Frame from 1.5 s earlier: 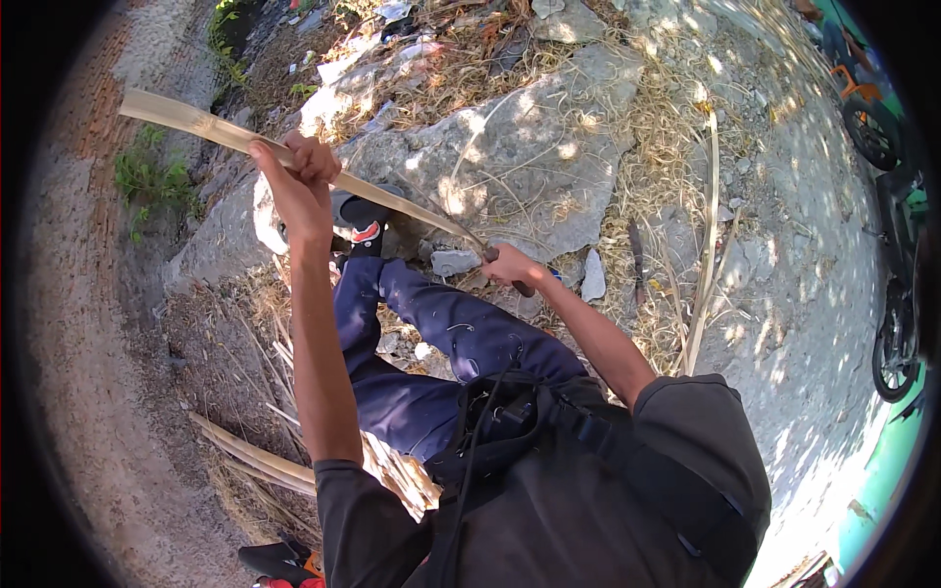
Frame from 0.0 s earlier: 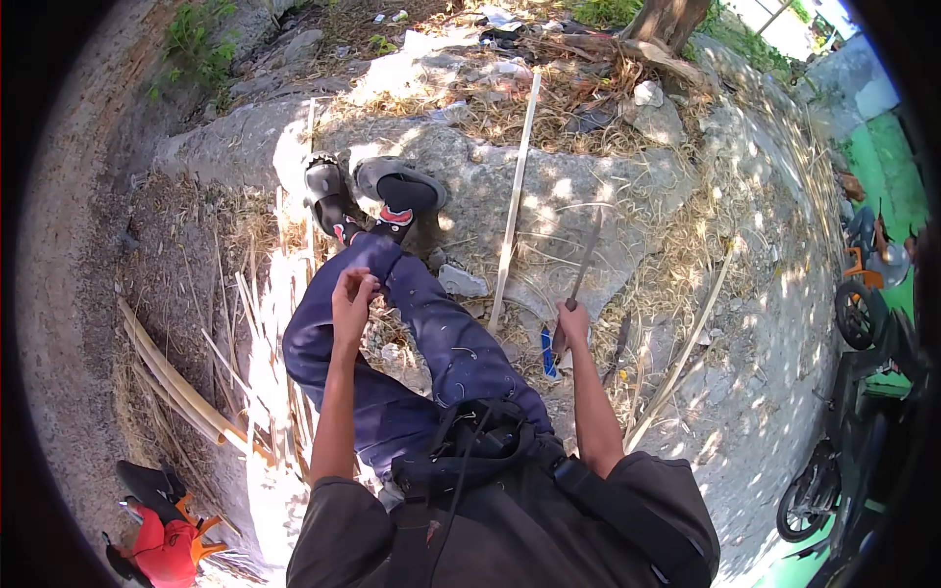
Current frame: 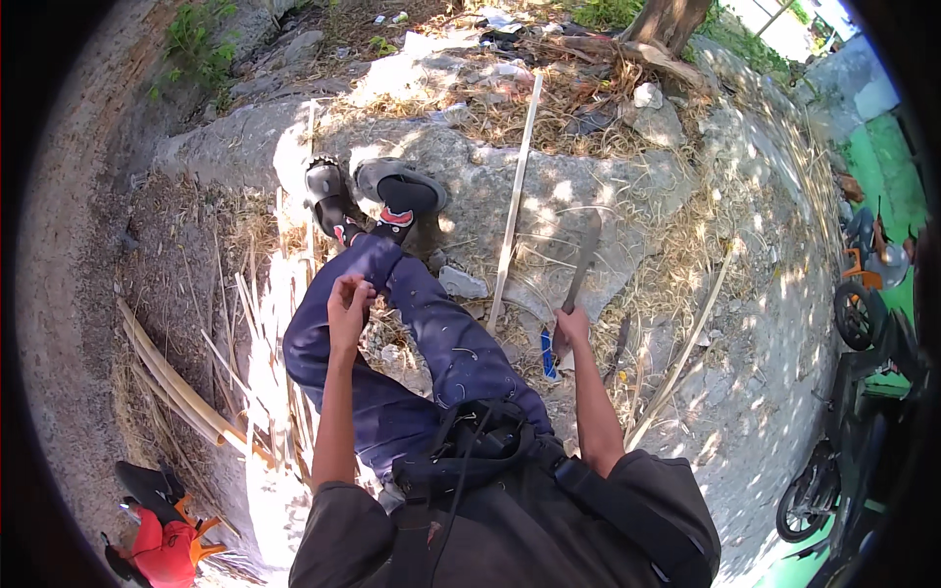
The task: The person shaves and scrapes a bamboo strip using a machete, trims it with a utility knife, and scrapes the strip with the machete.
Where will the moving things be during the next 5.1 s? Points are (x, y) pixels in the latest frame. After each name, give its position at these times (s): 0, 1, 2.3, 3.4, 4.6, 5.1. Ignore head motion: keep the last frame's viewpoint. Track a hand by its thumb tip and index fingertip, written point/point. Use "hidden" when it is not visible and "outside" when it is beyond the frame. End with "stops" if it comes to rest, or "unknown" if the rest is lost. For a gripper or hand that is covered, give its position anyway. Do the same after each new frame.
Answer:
long flat bamboo strip: (516, 198) (527, 203) (389, 135) (407, 117) (266, 49) (327, 72)
left hand: (365, 283)/(365, 278) (334, 347)/(334, 340) (388, 351)/(382, 316) (405, 395)/(392, 355) unknown
right hand: (554, 306)/(561, 310) (541, 272)/(533, 269) (452, 370)/(409, 366) (479, 404)/(427, 390) (519, 339)/(530, 302) (546, 340)/(562, 302)

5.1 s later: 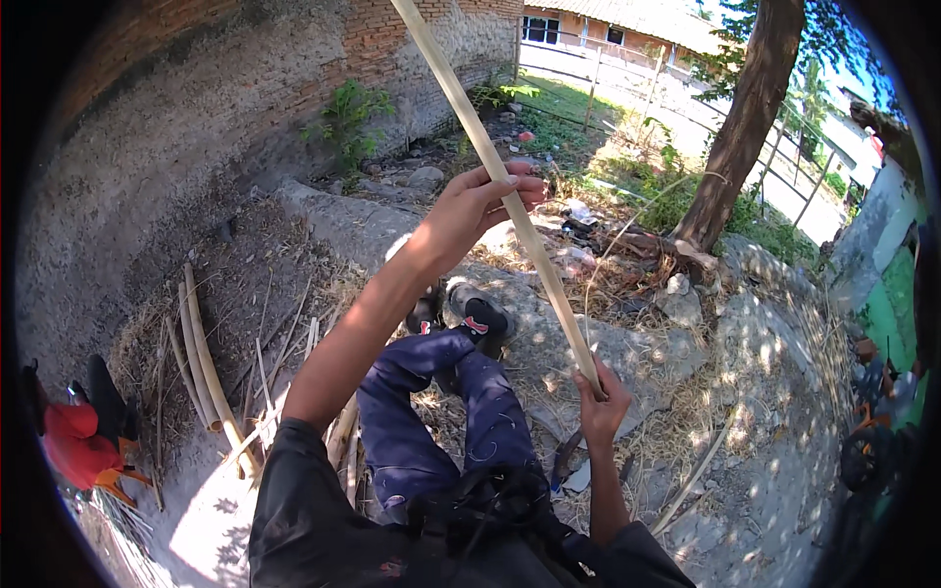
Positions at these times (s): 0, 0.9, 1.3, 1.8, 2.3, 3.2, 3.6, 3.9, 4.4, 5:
long flat bamboo strip: (510, 198) (527, 314) (493, 329) (498, 339) (503, 335) (542, 294) (544, 294) (537, 297) (524, 304) (522, 307)
machete with dark handle: (570, 444) (570, 444) (570, 444) (603, 380) (592, 376) stops
blue utility knife: hidden (557, 473) (557, 473) (557, 473) (559, 462) (560, 465) (581, 448) (603, 436) (600, 406) (630, 424)
left hand: (510, 176)/(525, 171) (486, 365)/(479, 373) (449, 381)/(434, 394) (467, 391)/(468, 398) (472, 372)/(476, 382) (503, 381)/(505, 397) (507, 385)/(510, 404) (496, 376)/(496, 405) (489, 383)/(490, 409) (485, 394)/(485, 408)
right hand: (580, 374)/(594, 353) (574, 394)/(575, 394) (560, 463)/(572, 464) (575, 478)/(586, 473) (554, 469)/(566, 462) (547, 470)/(562, 461) (583, 453)/(573, 448) (601, 436)/(600, 423) (600, 408)/(598, 407) (624, 434)/(625, 441)

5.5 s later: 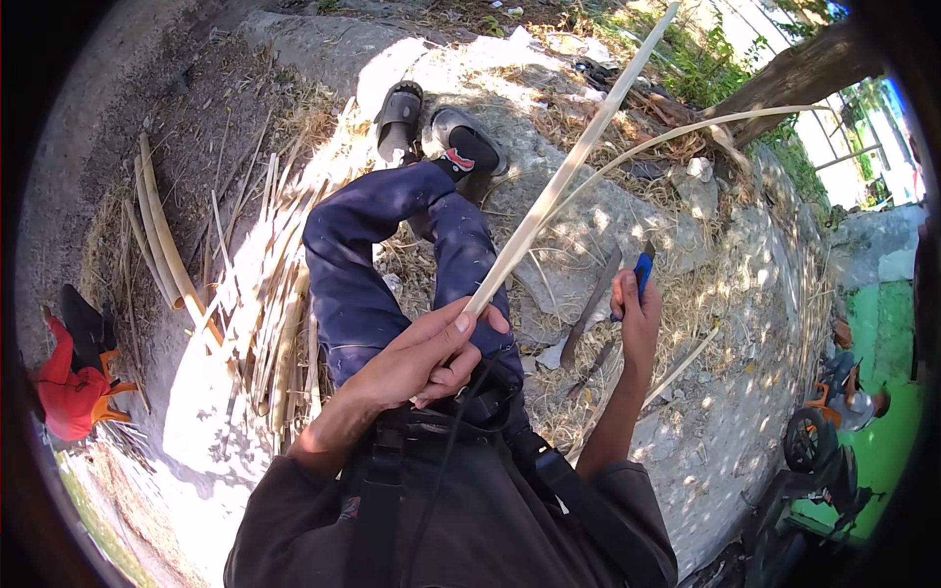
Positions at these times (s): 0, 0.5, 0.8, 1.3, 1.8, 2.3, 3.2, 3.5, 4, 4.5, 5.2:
long flat bamboo strip: (563, 176) (597, 181) (618, 173) (645, 208) (607, 186) (606, 190) (597, 201) (587, 197) (590, 185) (587, 179) (641, 196)
blue utility knife: (640, 276) (572, 300) (565, 296) (601, 288) (644, 277) (641, 269) (611, 315) (611, 316) (644, 317) (656, 316) (781, 380)
left hand: (470, 311)/(490, 345) (471, 341)/(467, 375) (483, 355)/(478, 384) (489, 383)/(514, 374) (485, 365)/(498, 381) (488, 367)/(478, 372) (472, 365)/(470, 378) (468, 361)/(476, 378) (477, 360)/(476, 371) (475, 357)/(464, 364) (465, 362)/(452, 367)
right hand: (625, 275)/(616, 275) (549, 308)/(559, 287) (547, 311)/(562, 278) (641, 230)/(631, 223) (608, 256)/(618, 229) (621, 247)/(631, 225) (621, 262)/(630, 252) (615, 264)/(627, 255) (598, 256)/(610, 264) (597, 253)/(612, 228) (601, 266)/(605, 259)

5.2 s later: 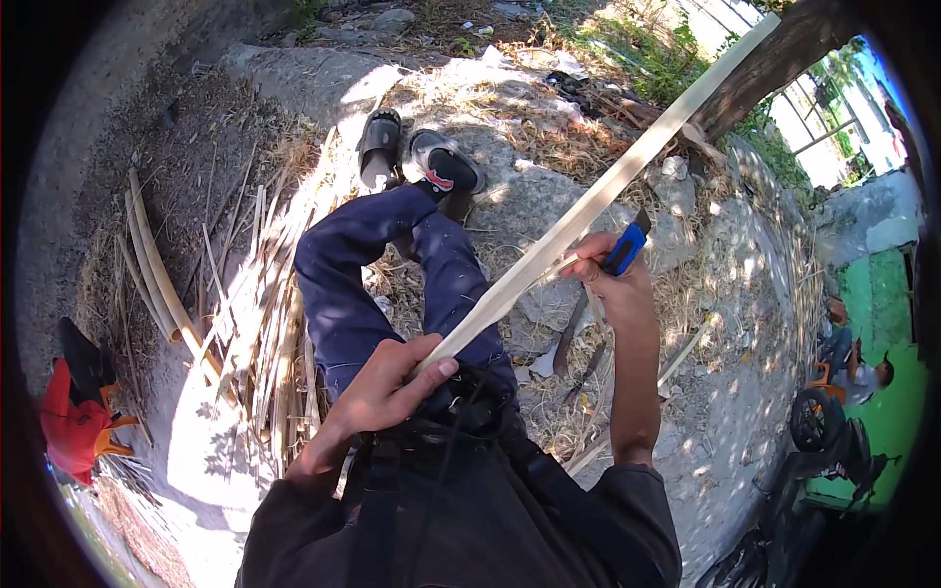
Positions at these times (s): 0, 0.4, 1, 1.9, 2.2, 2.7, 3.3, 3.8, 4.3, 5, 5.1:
long flat bamboo strip: (603, 194) (565, 176) (574, 200) (518, 157) (421, 146) (427, 155) (449, 162) (519, 142) (510, 137) (534, 114) (530, 112)
machete with dark handle: (578, 312) (578, 312) (578, 312) (578, 312) (578, 312) (578, 312) (606, 266) (570, 280) (587, 292) (564, 299) (572, 299)
blue utility knife: (625, 248) (636, 244) (613, 268) (596, 205) (608, 215) (596, 273) (535, 307) hidden hidden hidden hidden
left hand: (453, 361)/(441, 369) (465, 341)/(460, 362) (442, 339)/(425, 342) (454, 295)/(451, 316) (397, 258)/(406, 282) (393, 270)/(396, 299) (419, 268)/(414, 293) (440, 293)/(431, 300) (435, 302)/(453, 292) (425, 328)/(422, 295) (426, 328)/(429, 296)
right hand: (573, 263)/(576, 256) (575, 240)/(574, 237) (579, 267)/(567, 250) (533, 233)/(530, 222) (567, 234)/(568, 226) (575, 297)/(580, 295) (567, 326)/(588, 329) (560, 335)/(572, 342) (592, 339)/(605, 342) (571, 342)/(582, 340) (572, 336)/(578, 334)

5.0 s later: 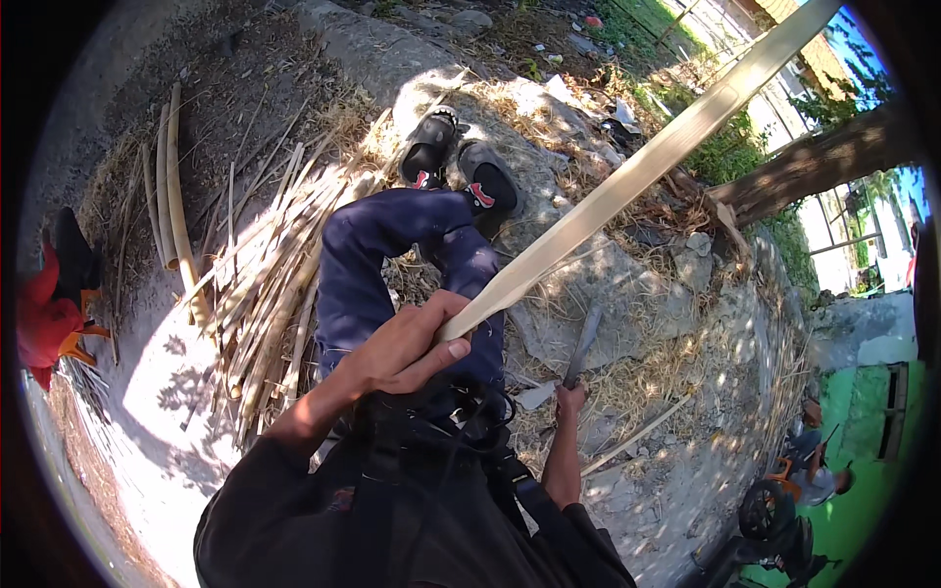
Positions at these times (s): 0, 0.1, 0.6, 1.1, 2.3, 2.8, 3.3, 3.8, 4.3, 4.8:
long flat bamboo strip: (625, 184) (625, 182) (506, 210) (534, 235) (596, 220) (572, 210) (619, 219) (605, 219) (595, 208) (583, 215)
machete with dark handle: (582, 348) (589, 351) (660, 360) (688, 390) (574, 371) (615, 247) (435, 215) (432, 223) (441, 204) (678, 216)
left hand: (466, 346)/(469, 314) (469, 347)/(477, 317) (451, 334)/(449, 309) (460, 336)/(467, 325) (485, 341)/(477, 331) (484, 297)/(480, 319) (467, 330)/(464, 324) (470, 339)/(464, 331) (470, 323)/(459, 320) (459, 330)/(454, 332)
right hand: (558, 384)/(569, 385) (560, 379)/(566, 378) (596, 342)/(609, 348) (639, 339)/(661, 340) (546, 405)/(549, 412) (580, 343)/(588, 345) (499, 355)/(531, 323) (505, 342)/(535, 321) (508, 319)/(543, 303) (619, 317)/(618, 320)

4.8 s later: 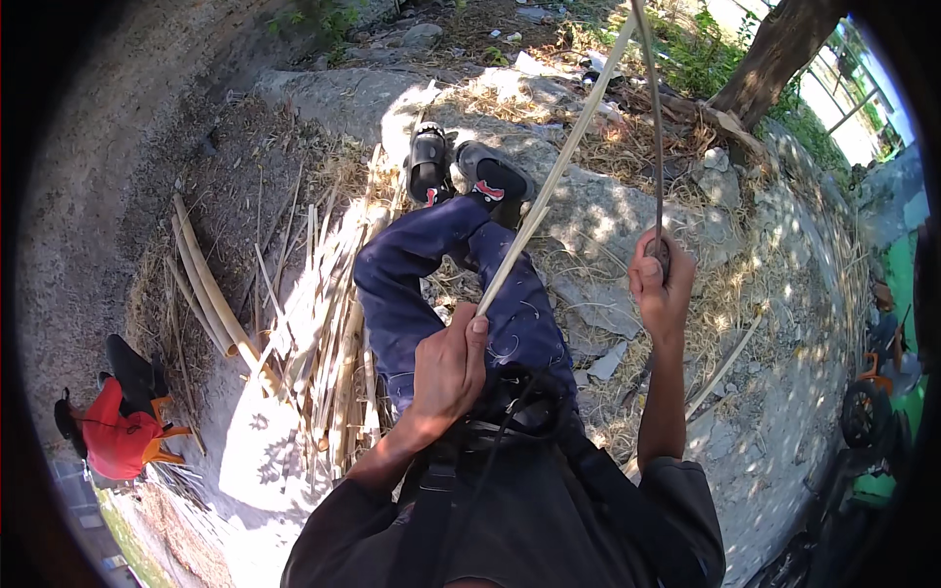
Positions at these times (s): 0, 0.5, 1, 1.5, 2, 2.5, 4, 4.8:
long flat bamboo strip: (559, 169) (631, 182) (603, 179) (637, 189) (632, 198) (647, 196) (635, 184) (641, 188)
machete with dark handle: (656, 132) (436, 260) (431, 274) (427, 294) (413, 334) (412, 351) (409, 287) (401, 272)
left hand: (483, 320)/(481, 324) (518, 338)/(520, 316) (517, 331)/(518, 309) (544, 352)/(527, 319) (556, 360)/(539, 328) (529, 348)/(535, 341) (538, 339)/(523, 312) (537, 335)/(520, 309)
right hand: (629, 255)/(637, 258) (545, 332)/(580, 301) (554, 324)/(572, 303) (564, 322)/(582, 308) (550, 319)/(566, 314) (555, 343)/(566, 318) (543, 331)/(550, 310) (531, 333)/(544, 310)

